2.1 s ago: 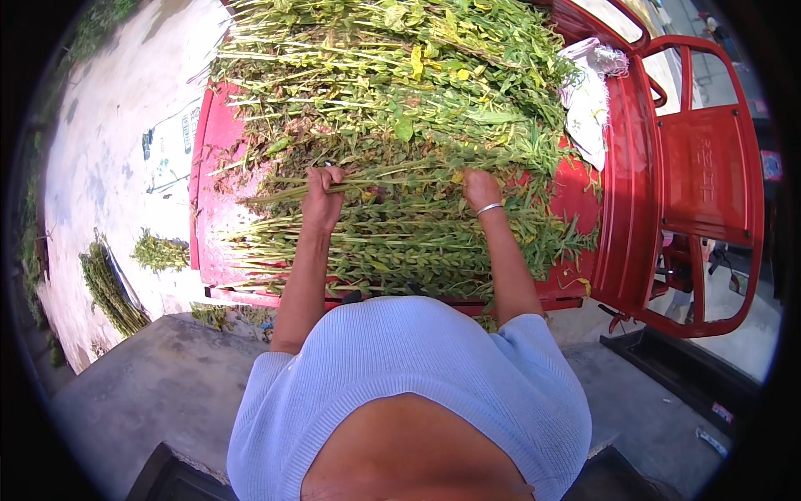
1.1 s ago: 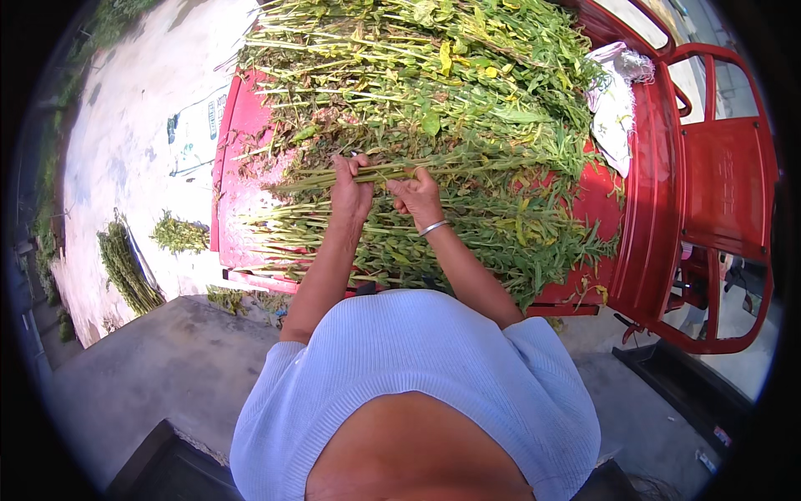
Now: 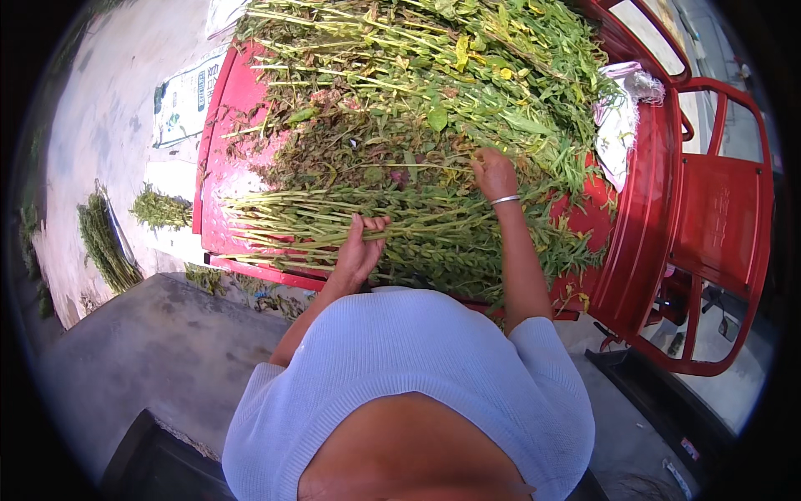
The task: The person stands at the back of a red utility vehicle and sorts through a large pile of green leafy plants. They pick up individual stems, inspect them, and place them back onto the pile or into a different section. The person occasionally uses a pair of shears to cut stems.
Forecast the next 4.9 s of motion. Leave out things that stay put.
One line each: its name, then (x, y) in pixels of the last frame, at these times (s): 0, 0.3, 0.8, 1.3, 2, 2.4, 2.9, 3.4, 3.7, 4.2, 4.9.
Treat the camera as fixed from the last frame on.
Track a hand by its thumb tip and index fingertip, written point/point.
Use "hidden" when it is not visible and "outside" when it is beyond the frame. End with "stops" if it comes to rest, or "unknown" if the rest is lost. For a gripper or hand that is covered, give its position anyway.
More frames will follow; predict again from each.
handful of green stalks: (432, 225) (427, 217) (420, 198) (402, 181) (391, 165) (390, 171) (387, 166) (394, 168) (399, 168) (410, 172) (436, 193)
thin green stalk: (419, 165) (423, 168) (420, 183) hidden hidden hidden hidden hidden hidden hidden hidden
long green stalk: hidden hidden hidden (423, 100) (409, 154) (396, 158) hidden hidden hidden hidden hidden
green stalk with a broad leaf: hidden hidden hidden hidden hidden hidden (400, 90) (384, 85) outside (469, 37) (441, 179)
left hand: (352, 214)/(369, 228) (345, 202)/(362, 207) (358, 176)/(376, 177) (320, 164)/(340, 163) (301, 143)/(320, 133) (295, 150)/(313, 135) (299, 156)/(320, 147) (303, 156)/(320, 149) (303, 153)/(321, 148) (313, 145)/(336, 135) (363, 144)/(368, 137)
right hand: (474, 163)/(478, 157) (427, 171)/(425, 168) (423, 192)/(422, 185) (430, 110)/(428, 88) (507, 164)/(491, 154) (492, 177)/(475, 166) (414, 108)/(418, 90) (426, 98)/(430, 87) (531, 37)/(539, 26) (539, 123)/(539, 114) (511, 221)/(513, 212)

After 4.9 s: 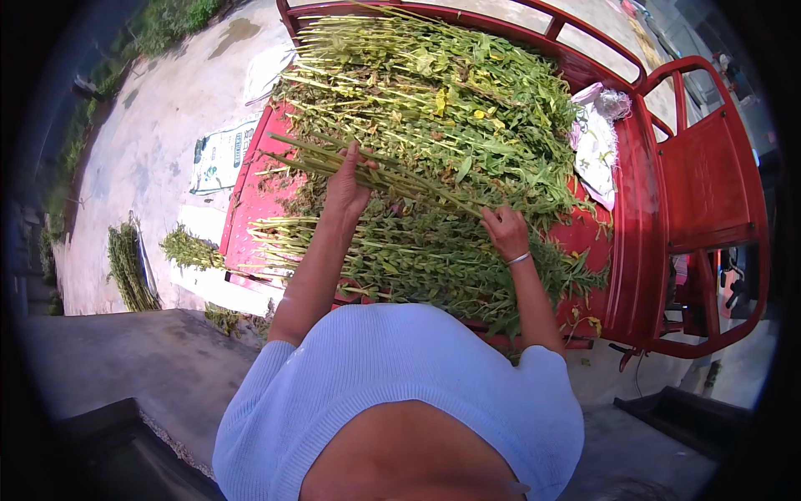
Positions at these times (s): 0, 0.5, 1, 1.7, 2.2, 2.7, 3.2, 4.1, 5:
handful of green stalks: (407, 184) (415, 200) (435, 212) (427, 203) (430, 199) (440, 203) (408, 183) (359, 235) hidden
large bundle of leafy stalks: (413, 257) (413, 257) (413, 257) (413, 257) (413, 257) (413, 257) (413, 257) (413, 257) (393, 261)
left hand: (350, 144)/(356, 145) (369, 176)/(374, 158) (400, 183)/(401, 175) (340, 148)/(356, 163) (333, 141)/(354, 157) (336, 137)/(360, 160) (272, 137)/(306, 154) (276, 236)/(297, 240) (293, 222)/(298, 226)
right hand: (486, 222)/(484, 210) (453, 188)/(450, 155) (445, 207)/(448, 206) (434, 238)/(443, 231) (510, 258)/(509, 262) (494, 229)/(496, 235) (558, 332)/(594, 330) (442, 262)/(432, 216) (424, 254)/(425, 239)

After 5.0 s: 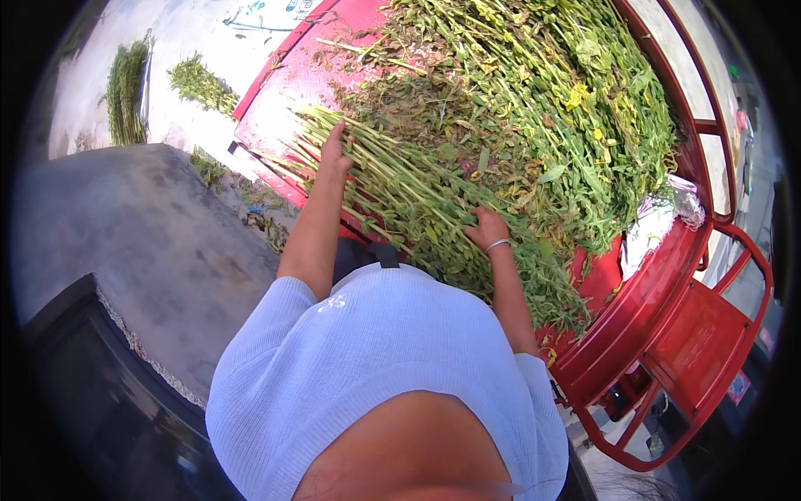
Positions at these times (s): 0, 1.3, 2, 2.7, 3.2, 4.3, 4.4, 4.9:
large bundle of leafy stalks: (425, 207) (430, 212) (426, 208) (435, 208) (443, 219) (430, 209) stops
left hand: (339, 120)/(343, 126) (406, 189)/(414, 169) (395, 200)/(408, 176) (402, 188)/(408, 179) (425, 220)/(433, 207) (396, 260)/(388, 256) (393, 259)/(389, 258) (399, 260)/(396, 265)
right hand: (467, 229)/(475, 213) (426, 214)/(432, 202) (439, 216)/(440, 207) (448, 238)/(444, 229) (474, 259)/(478, 251) (491, 166)/(493, 169) (499, 171)/(501, 172) (507, 176)/(514, 162)

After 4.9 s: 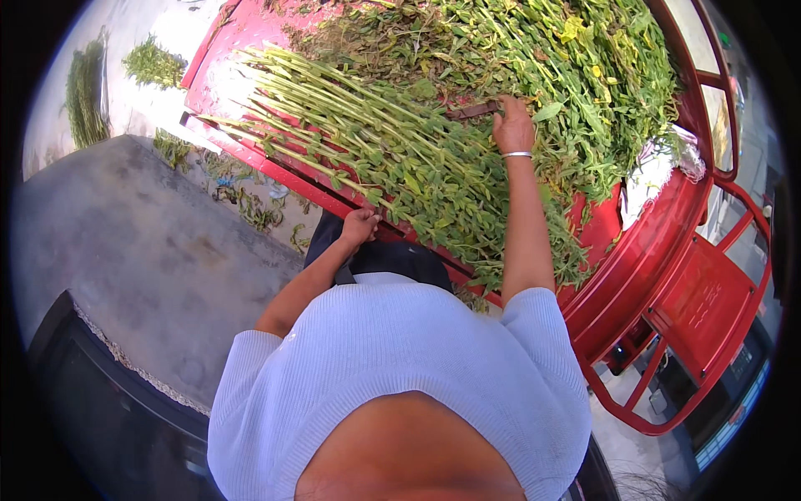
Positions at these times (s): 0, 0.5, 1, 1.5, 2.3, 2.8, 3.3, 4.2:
large bundle of leafy stalks: (413, 157) (413, 157) (422, 153) (433, 154) (424, 146) (432, 142) (441, 128) (437, 131)
dark tying strap: (473, 110) (453, 110) (443, 149) (450, 143) (440, 150) (443, 150) (430, 152) (419, 161)
left hand: (379, 217)/(376, 223) (388, 216)/(379, 217) (420, 172)/(411, 185) (431, 167)/(416, 171) (420, 176)/(410, 171) (422, 165)/(414, 163) (423, 160)/(417, 157) (423, 164)/(421, 158)
right hand: (498, 115)/(506, 99) (463, 115)/(463, 107) (429, 166)/(435, 172) (444, 169)/(446, 177) (411, 178)/(401, 180) (436, 228)/(429, 227) (419, 166)/(419, 160) (420, 162)/(412, 160)

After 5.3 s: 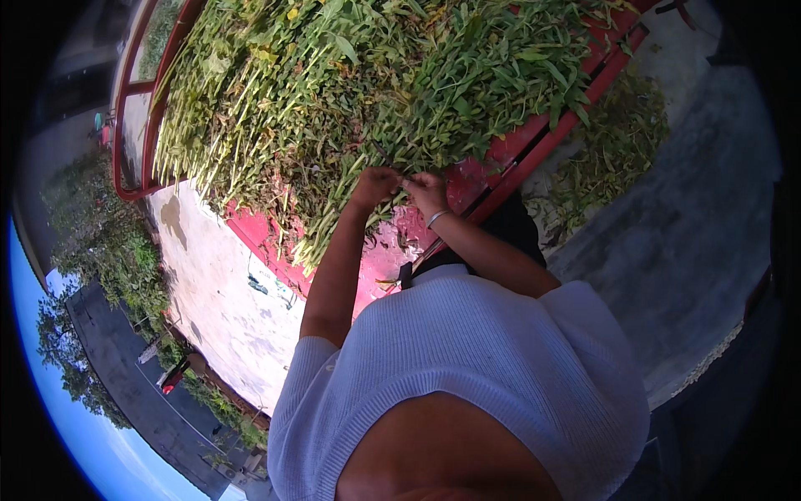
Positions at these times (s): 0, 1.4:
right hand: (403, 179)/(406, 183) (422, 190)/(423, 195)

